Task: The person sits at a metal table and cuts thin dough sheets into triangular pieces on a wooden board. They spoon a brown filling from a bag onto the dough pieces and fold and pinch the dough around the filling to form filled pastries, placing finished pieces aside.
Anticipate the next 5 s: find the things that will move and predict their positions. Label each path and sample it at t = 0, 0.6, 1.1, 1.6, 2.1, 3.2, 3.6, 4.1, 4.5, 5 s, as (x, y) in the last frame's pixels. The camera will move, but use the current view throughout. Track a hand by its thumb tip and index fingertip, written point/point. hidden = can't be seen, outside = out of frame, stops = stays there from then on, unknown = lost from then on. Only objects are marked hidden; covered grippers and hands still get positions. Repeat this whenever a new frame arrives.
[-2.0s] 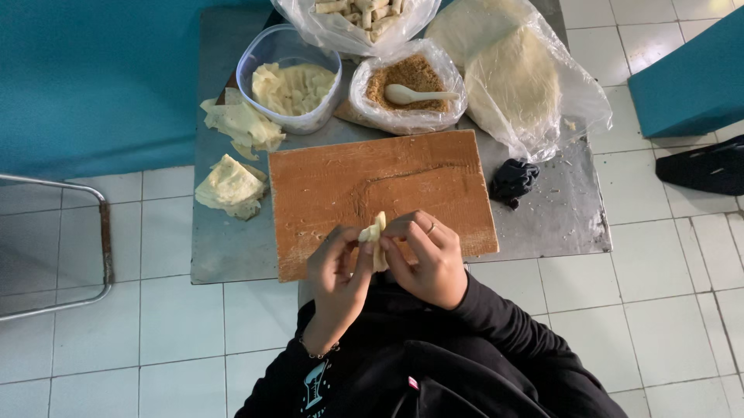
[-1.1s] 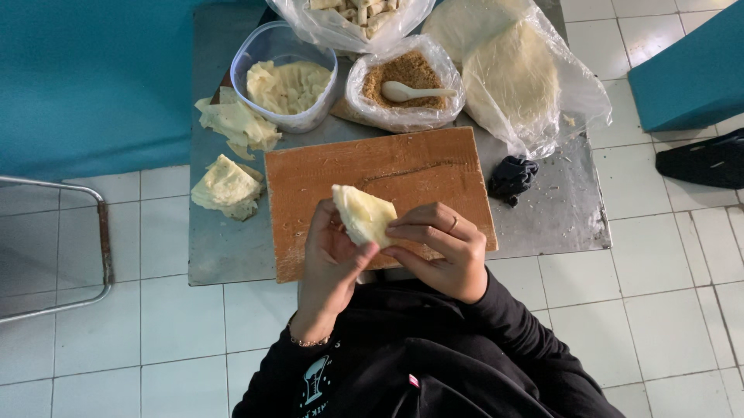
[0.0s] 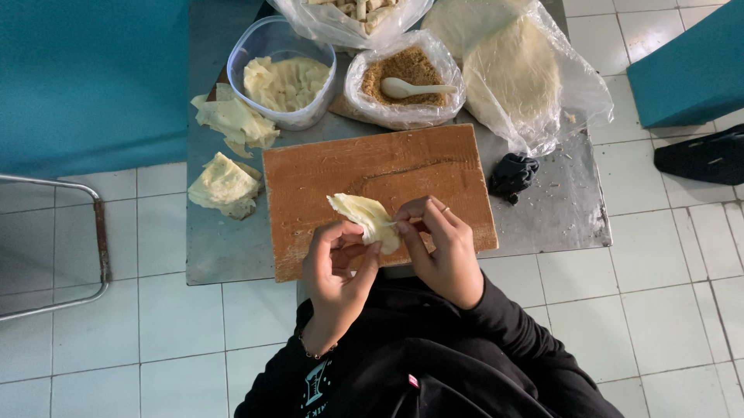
stack of triangular dough sheets: (367, 218) (363, 218) (356, 204) (360, 209) (361, 202) (369, 216) (370, 217) (369, 227) (368, 220) (381, 228)
left hand: (379, 247)/(360, 227) (380, 255)/(355, 239) (370, 227)/(360, 210) (364, 217)/(356, 218) (370, 217)/(360, 226) (382, 236)/(369, 233) (383, 239)/(372, 231) (375, 231)/(364, 222) (372, 229)/(369, 221) (376, 237)/(370, 237)
right hand: (402, 223)/(401, 216) (395, 235)/(400, 223) (386, 226)/(391, 210) (392, 237)/(372, 223) (398, 237)/(375, 226) (387, 230)/(387, 208) (394, 217)/(387, 199) (401, 233)/(380, 227) (381, 229)/(384, 216) (399, 205)/(402, 199)

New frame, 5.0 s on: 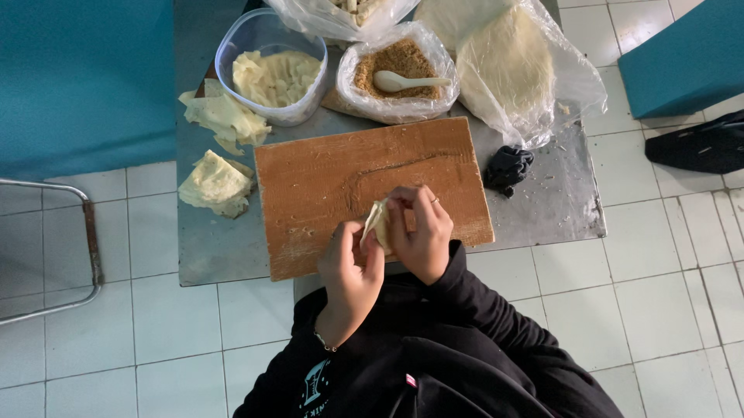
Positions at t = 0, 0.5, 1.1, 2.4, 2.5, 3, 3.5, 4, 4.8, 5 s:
stack of triangular dough sheets: (377, 224) (370, 222) (351, 210) (338, 207) (337, 209) (289, 214) stops
thin triangular dough piece: hidden (395, 194) (401, 216) (405, 200) stops
thin triangular dough piece: hidden hidden hidden (406, 184) (417, 180) (429, 186) (365, 201) (356, 213) (359, 211) (359, 217)
left hand: (372, 233)/(366, 233) (361, 228)/(351, 237) (333, 220)/(332, 219) (313, 218)/(313, 218) (309, 222)/(310, 221) (316, 229)/(267, 212) (345, 224)/(365, 221) (339, 222)/(358, 221) (370, 240)/(328, 187) (372, 240)/(326, 186)
right hand: (394, 200)/(397, 194) (389, 200)/(402, 201) (402, 241)/(409, 198) (443, 179)/(434, 177) (451, 181)/(443, 173) (440, 188)/(443, 186) (382, 224)/(382, 208) (376, 254)/(376, 229) (384, 245)/(377, 226) (383, 241)/(381, 225)

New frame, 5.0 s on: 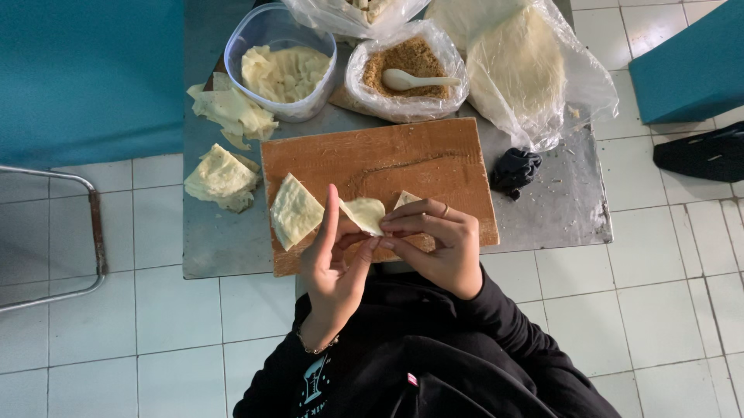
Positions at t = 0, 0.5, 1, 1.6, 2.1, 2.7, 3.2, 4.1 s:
thin triangular dough piece: (364, 215) (371, 222) (371, 225) (375, 231) (377, 231) (381, 223) (391, 237) (388, 245)
left hand: (376, 238)/(332, 183) (364, 241)/(329, 176) (366, 218)/(341, 178) (359, 228)/(351, 206) (379, 220)/(359, 207) (381, 230)/(373, 215) (390, 233)/(374, 217) (378, 229)/(381, 226)
right hand: (387, 240)/(386, 224) (398, 214)/(398, 208) (387, 233)/(382, 227) (389, 219)/(391, 219) (394, 225)/(395, 224) (390, 233)/(391, 222) (405, 223)/(398, 221) (398, 234)/(395, 232)

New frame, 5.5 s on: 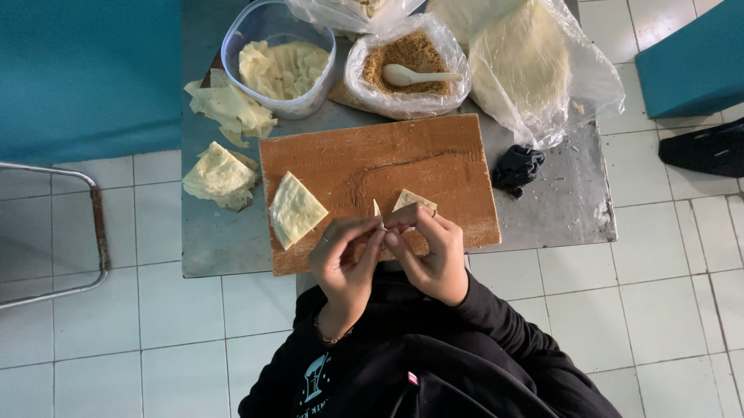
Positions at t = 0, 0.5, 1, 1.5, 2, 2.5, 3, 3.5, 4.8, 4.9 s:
thin triangular dough piece: (379, 218) (384, 221) (375, 233) (371, 224) (365, 220) (357, 213) (365, 201) stops
thin triangular dough piece: hidden hidden hidden hidden (416, 198) (466, 132) (426, 152) (417, 153) (407, 148) (402, 153)
left hand: (382, 231)/(378, 217) (378, 232)/(380, 222) (346, 227)/(346, 223) (342, 223)/(335, 209) (350, 219)/(327, 209) (351, 211)/(338, 201) (352, 205)/(340, 194) (338, 206)/(339, 195) (351, 203)/(344, 190) (335, 201)/(326, 186)
right hand: (390, 234)/(391, 223) (392, 233)/(393, 228) (398, 222)/(397, 221) (399, 210)/(392, 208) (435, 186)/(437, 183) (453, 138)/(454, 132) (379, 202)/(382, 194) (424, 156)/(423, 145) (420, 147)/(425, 126) (422, 147)/(429, 122)

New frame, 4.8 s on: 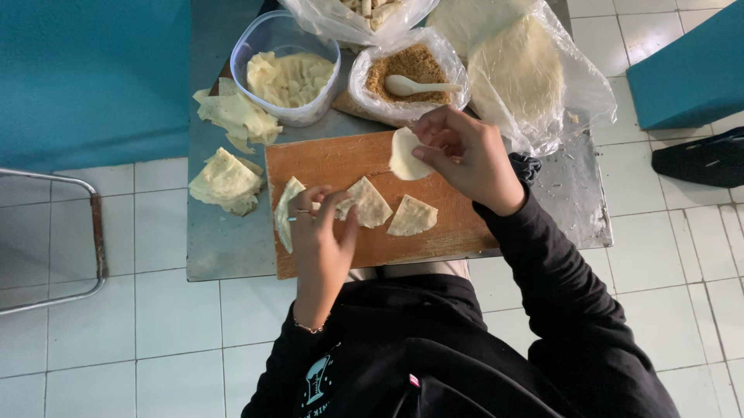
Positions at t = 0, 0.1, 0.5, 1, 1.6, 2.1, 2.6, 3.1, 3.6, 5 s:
stack of triangular dough sheets: (286, 209) (286, 209) (286, 209) (311, 209) (293, 193) (285, 198) stops
thin triangular dough piece: (366, 204) (366, 204) (366, 204) (366, 204) (366, 204) (366, 204) (366, 204) (366, 204) (364, 206) (358, 217)
thin triangular dough piece: (408, 156) (403, 160) (421, 166) stops
white plastic spoon: (415, 86) (415, 86) (415, 86) (414, 86) (414, 91) (415, 76) (419, 83) (428, 91) (409, 184) (378, 205)
left hand: (352, 209)/(346, 196) (336, 207)/(328, 192) (299, 209)/(275, 189) (301, 208)/(288, 204) (297, 193)/(279, 179) (345, 198)/(338, 198) (352, 197)/(342, 181) (335, 196)/(332, 176) (351, 210)/(346, 187) (335, 230)/(340, 220)
right hand: (420, 154)/(425, 134) (423, 155)/(430, 131) (444, 159)/(449, 135) (444, 93)/(443, 84) (446, 85)/(448, 82) (442, 65)/(437, 59) (449, 75)/(449, 71) (471, 91)/(467, 88) (445, 175)/(441, 171) (411, 205)/(403, 197)

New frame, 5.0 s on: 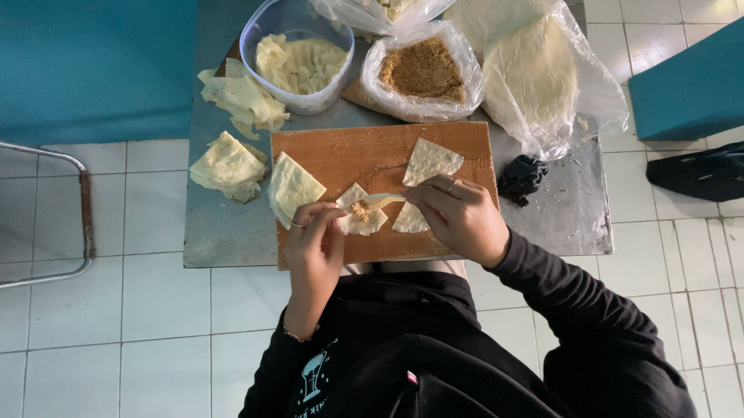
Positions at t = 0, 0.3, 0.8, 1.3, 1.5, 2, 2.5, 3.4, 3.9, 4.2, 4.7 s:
white plastic spoon: (382, 200) (380, 202) (381, 205) (381, 205) (383, 204) (385, 205) (377, 206) (429, 88) stops
left hand: (336, 223)/(342, 213) (337, 224)/(343, 212) (340, 229)/(352, 207) (341, 231)/(360, 210) (341, 232)/(360, 213) (336, 224)/(338, 206) (331, 223)/(331, 204) (338, 216)/(342, 199) (342, 214)/(343, 199) (341, 215)/(341, 198) (343, 219)/(343, 204)
right hand: (415, 202)/(407, 193) (414, 205)/(405, 196) (415, 207)/(405, 198) (416, 211)/(407, 199) (419, 210)/(409, 198) (427, 216)/(410, 204) (422, 218)/(402, 204) (469, 68)/(459, 62) (333, 62)/(313, 36) (331, 62)/(317, 42) (397, 173)/(364, 155)

